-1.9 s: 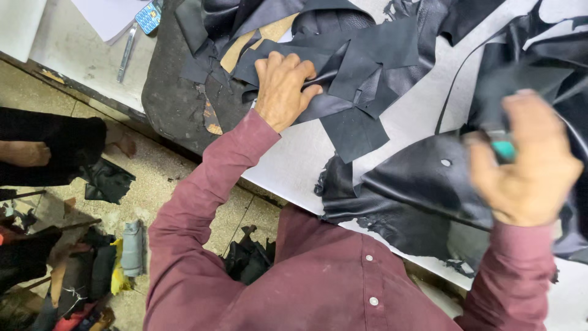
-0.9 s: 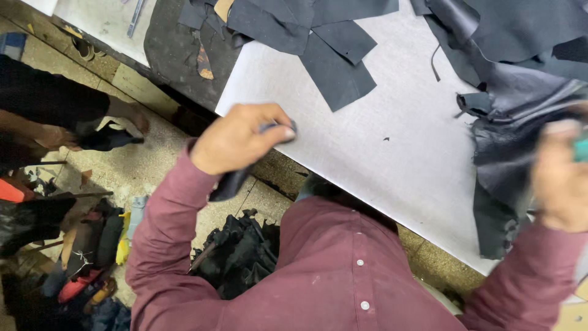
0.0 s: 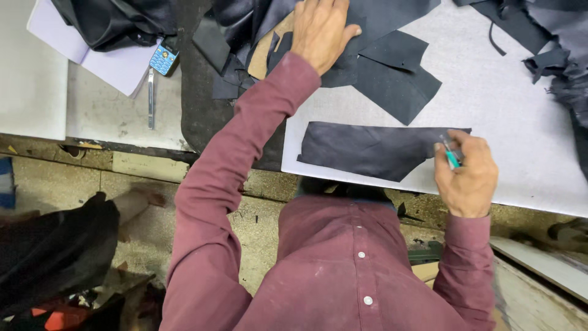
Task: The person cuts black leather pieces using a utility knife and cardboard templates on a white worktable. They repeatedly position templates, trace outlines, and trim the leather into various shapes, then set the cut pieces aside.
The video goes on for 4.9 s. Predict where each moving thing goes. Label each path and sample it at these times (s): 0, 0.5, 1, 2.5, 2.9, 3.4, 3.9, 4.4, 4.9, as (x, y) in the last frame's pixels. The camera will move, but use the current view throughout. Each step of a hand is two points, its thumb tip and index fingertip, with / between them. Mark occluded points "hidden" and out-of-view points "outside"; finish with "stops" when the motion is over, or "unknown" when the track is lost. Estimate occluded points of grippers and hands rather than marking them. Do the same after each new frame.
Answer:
teal utility knife: (452, 158) (519, 165) outside (498, 142) (442, 136) (402, 95) (389, 92) (384, 127) (383, 150)
long black leather strip: (377, 23) (426, 36) (526, 165) (496, 166) stops
short black leather strip: hidden hidden (375, 96) (430, 131) (398, 147) (347, 112) (342, 116) stops
short black leather strip: hidden hidden (323, 63) (323, 63) (323, 63) (323, 63) (358, 91) (355, 109) (358, 121)
left hand: (357, 29)/(344, 7) (432, 18)/(434, 11) (439, 169)/(448, 158) (434, 154)/(446, 105) (385, 147)/(385, 132) (322, 123)/(312, 108) (355, 103)/(355, 61) (314, 119)/(321, 105) (355, 145)/(347, 101)
right hand: (443, 148)/(454, 141) (485, 148)/(524, 119) (577, 190)/(576, 182) (459, 154)/(458, 128) (412, 135)/(419, 137) (378, 95)/(395, 85) (372, 92)/(369, 79) (395, 117)/(380, 105) (386, 131)/(376, 118)

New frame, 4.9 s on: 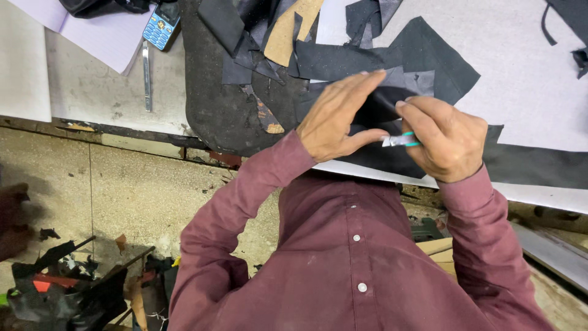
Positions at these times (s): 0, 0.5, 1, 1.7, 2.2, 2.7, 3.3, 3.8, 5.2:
teal utility knife: (409, 140) (410, 97) (399, 75) (441, 72) (427, 131) (438, 145) (396, 53) (430, 125) (505, 64)
short black leather strip: (409, 81) (409, 81) (353, 99) (377, 96) (362, 104) (373, 132) (355, 100) (357, 99) (368, 89)
short black leather strip: (381, 104) (355, 95) (352, 94) (378, 90) (364, 99) (373, 130) (355, 97) (357, 97) (369, 87)
short matte leather strip: (340, 61) (340, 61) (340, 61) (340, 61) (340, 61) (340, 61) (354, 59) (359, 88) (368, 87)
rectangular leather offcut: (436, 57) (436, 57) (436, 57) (436, 57) (436, 57) (436, 57) (436, 57) (436, 57) outside
left hand: (378, 133)/(374, 83) (322, 104)/(315, 82) (325, 101)/(327, 79) (343, 93)/(344, 82) (347, 109)/(344, 82) (335, 125)/(334, 112) (331, 67)/(335, 36) (321, 119)/(332, 98) outside
right hand: (413, 118)/(406, 105) (391, 99)/(406, 74) (382, 81)/(393, 68) (407, 89)/(434, 76) (411, 126)/(418, 117) (405, 136)/(420, 129) (385, 56)/(396, 49) (420, 117)/(418, 99) (499, 45)/(511, 43)

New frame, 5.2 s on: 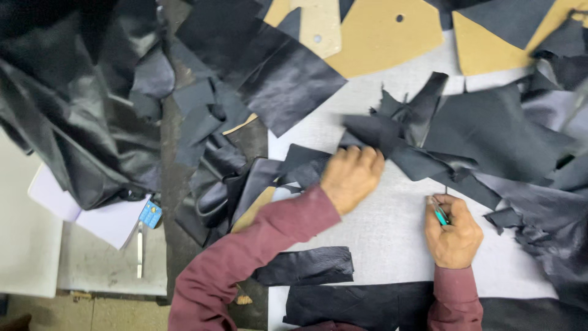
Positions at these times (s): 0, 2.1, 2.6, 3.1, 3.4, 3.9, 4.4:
teal utility knife: (441, 216) hidden (486, 327) outside outside (480, 283) (453, 288)
rectangular leather offcut: (372, 133) (375, 154) stops
curved black leather panel: (510, 18) hidden (427, 285) outside (552, 330) (409, 216) (420, 190)
curved matte leather panel: (487, 133) (487, 133) (487, 133) (502, 124) (443, 204) outside (409, 266)
left hand: (372, 164)/(376, 149) (285, 110)/(286, 103) (386, 114)/(371, 92) (492, 86)/(459, 73) (421, 145)/(415, 108) (280, 271)/(276, 220) (370, 222)/(357, 189)

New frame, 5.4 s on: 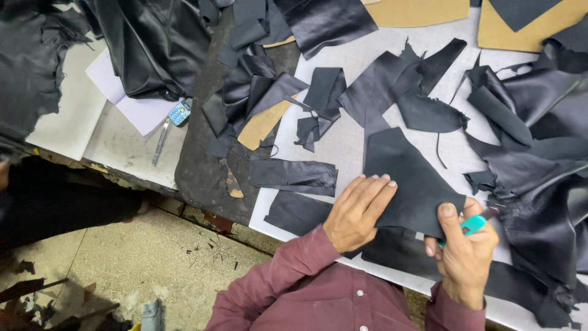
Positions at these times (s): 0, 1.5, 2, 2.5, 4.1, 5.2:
teal utility knife: (471, 225) (542, 9) (523, 25) hidden outside hidden
curved black leather panel: (413, 188) outside outside stops
curved matte leather panel: (412, 184) outside outside stops
left hand: (386, 224)/(399, 184) outside outside (527, 41)/outside (503, 67)/(536, 39) (536, 50)/(536, 38)
right hand: (445, 205)/(442, 208) outside (525, 33)/(530, 23) outside outside unknown

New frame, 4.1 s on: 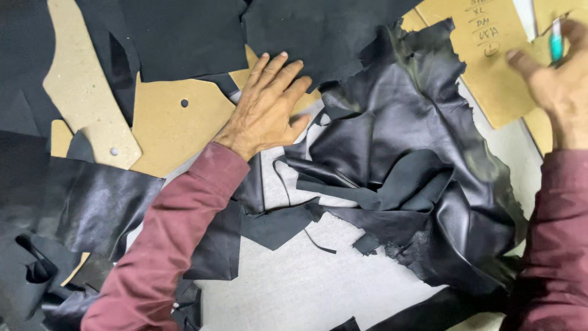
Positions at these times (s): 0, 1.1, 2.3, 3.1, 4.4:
teal utility knife: (556, 44) hidden (195, 311) (567, 58) (564, 56)
wide glossy leather band: (78, 202) (78, 202) (156, 289) (497, 40) (497, 68)
left hand: (302, 110)/(306, 72) (322, 59)/(313, 48) outside outside (493, 44)/(484, 34)

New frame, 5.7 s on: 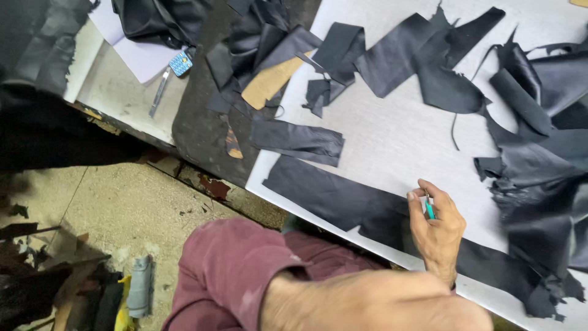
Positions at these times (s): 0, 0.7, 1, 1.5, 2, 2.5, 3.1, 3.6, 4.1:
teal utility knife: (429, 209) (471, 114) outside (546, 9) (532, 34) (449, 28) (462, 17) (476, 28) outside
left hand: outside/(466, 322) outside outside outside (440, 36)/(457, 24) outside (420, 9)/outside outside outside
right hand: (412, 193)/(423, 179) (453, 105)/(472, 99) outside/(524, 8) (503, 12)/(516, 19) (504, 32)/(506, 32) (444, 26)/(456, 3) (443, 13)/(443, 21) (470, 26)/(492, 9) outside

